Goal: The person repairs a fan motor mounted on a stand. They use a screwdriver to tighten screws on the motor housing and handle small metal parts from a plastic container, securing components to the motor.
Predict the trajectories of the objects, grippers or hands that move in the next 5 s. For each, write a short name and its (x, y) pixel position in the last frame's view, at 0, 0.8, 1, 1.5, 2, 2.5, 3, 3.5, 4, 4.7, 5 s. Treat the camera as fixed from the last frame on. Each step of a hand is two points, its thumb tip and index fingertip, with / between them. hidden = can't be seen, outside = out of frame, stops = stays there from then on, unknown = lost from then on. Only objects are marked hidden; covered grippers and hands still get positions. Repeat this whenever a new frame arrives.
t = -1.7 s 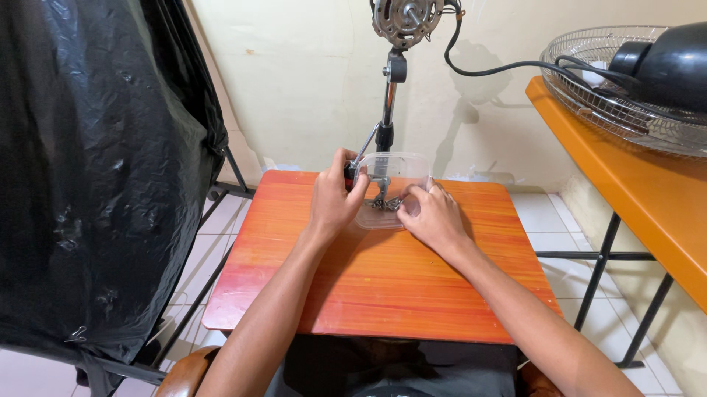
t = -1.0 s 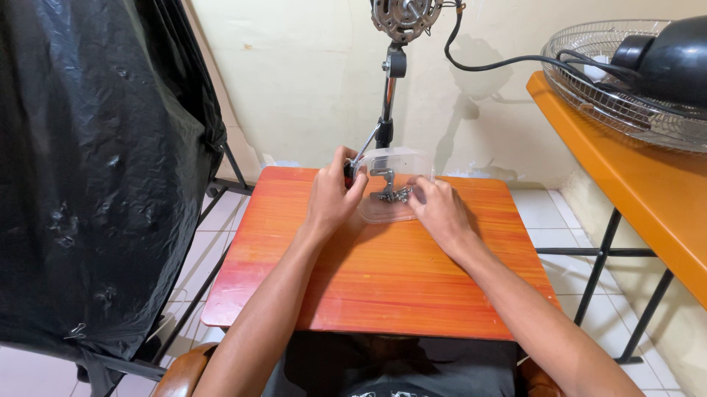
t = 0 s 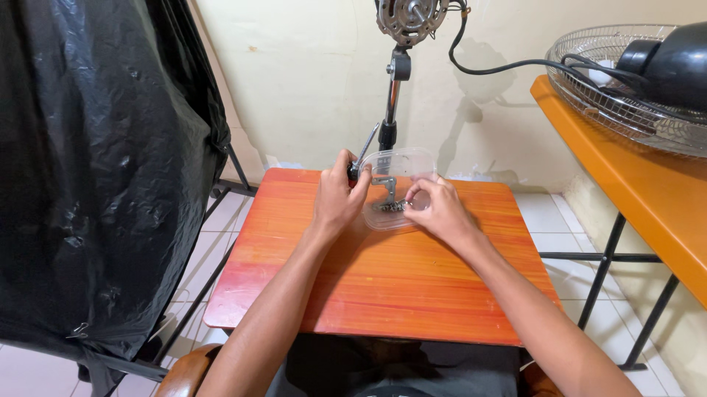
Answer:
screwdriver with black and red handle: (357, 163) (356, 165) (355, 164) (354, 162) (352, 163) (340, 162) (296, 168) (278, 152) (400, 53) (394, 25) (401, 35)
clear plastic container of metal parts: (398, 189) (397, 190) (396, 189) (395, 189) (395, 190) (384, 188) (339, 195) (318, 204) stops
small silver screw: hidden hidden hidden hidden hidden (388, 215) (400, 183) (414, 89) (430, 54) (455, 1) outside
left hand: (368, 164)/(356, 169) (368, 166)/(355, 171) (367, 164)/(353, 171) (366, 164)/(353, 174) (365, 165)/(351, 177) (354, 167)/(341, 180) (311, 178)/(296, 190) (299, 161)/(288, 162) (430, 54)/(426, 37) (416, 22)/(415, 15) (408, 35)/(404, 24)
right hand: (407, 205)/(412, 196) (429, 178)/(434, 173) (412, 197)/(411, 186) (400, 217)/(396, 211) (402, 219)/(395, 212) (404, 222)/(391, 214) (413, 185)/(403, 178) (423, 92)/(420, 78) (437, 66)/(433, 54) (458, 7)/(455, 2) outside

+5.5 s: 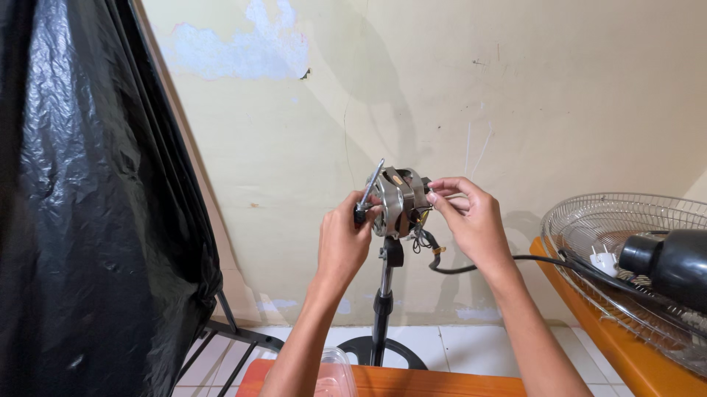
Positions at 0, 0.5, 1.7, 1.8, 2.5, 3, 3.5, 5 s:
screwdriver with black and red handle: (361, 206) (361, 236) (383, 251) (385, 251) (392, 259) (361, 237) (388, 196) (378, 220)
small silver screw: (429, 191) (435, 226) (418, 239) (419, 236) (418, 236) (391, 223) hidden hidden
small metal nut: hidden hidden hidden hidden hidden (425, 231) (439, 177) hidden
left hand: (378, 209)/(373, 202) (394, 233)/(394, 228) (404, 250)/(413, 232) (406, 253)/(412, 231) (411, 252)/(404, 239) (384, 236)/(374, 224) (397, 202)/(389, 192) (379, 217)/(368, 210)
right hand: (433, 197)/(433, 188) (437, 238)/(434, 219) (427, 251)/(420, 245) (427, 249)/(420, 240) (435, 243)/(428, 231) (432, 239)/(431, 224) (442, 185)/(446, 176) (433, 199)/(439, 189)

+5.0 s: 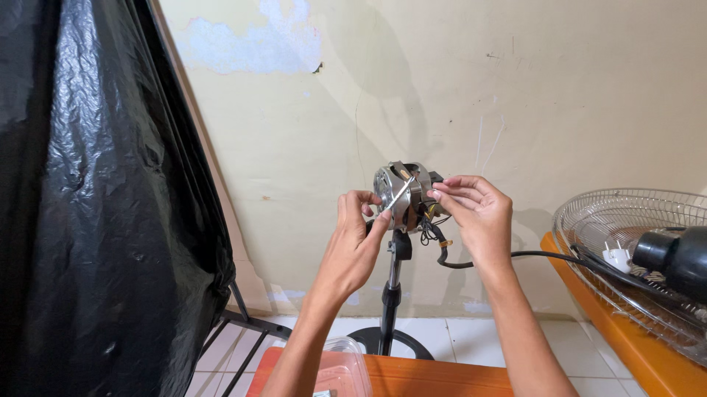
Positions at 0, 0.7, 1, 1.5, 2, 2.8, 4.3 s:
screwdriver with black and red handle: (386, 213) (374, 205) (375, 205) (376, 205) (372, 208) (369, 204) (372, 195)
left hand: (387, 211)/(376, 204) (379, 209)/(370, 209) (378, 211)/(374, 205) (380, 211)/(375, 205) (382, 218)/(375, 205) (367, 221)/(375, 199) (370, 208)/(373, 190)
right hand: (440, 193)/(447, 183) (430, 184)/(431, 173) (428, 186)/(427, 173) (430, 187)/(430, 176) (413, 199)/(429, 178) (413, 197)/(433, 176) (432, 184)/(429, 173)

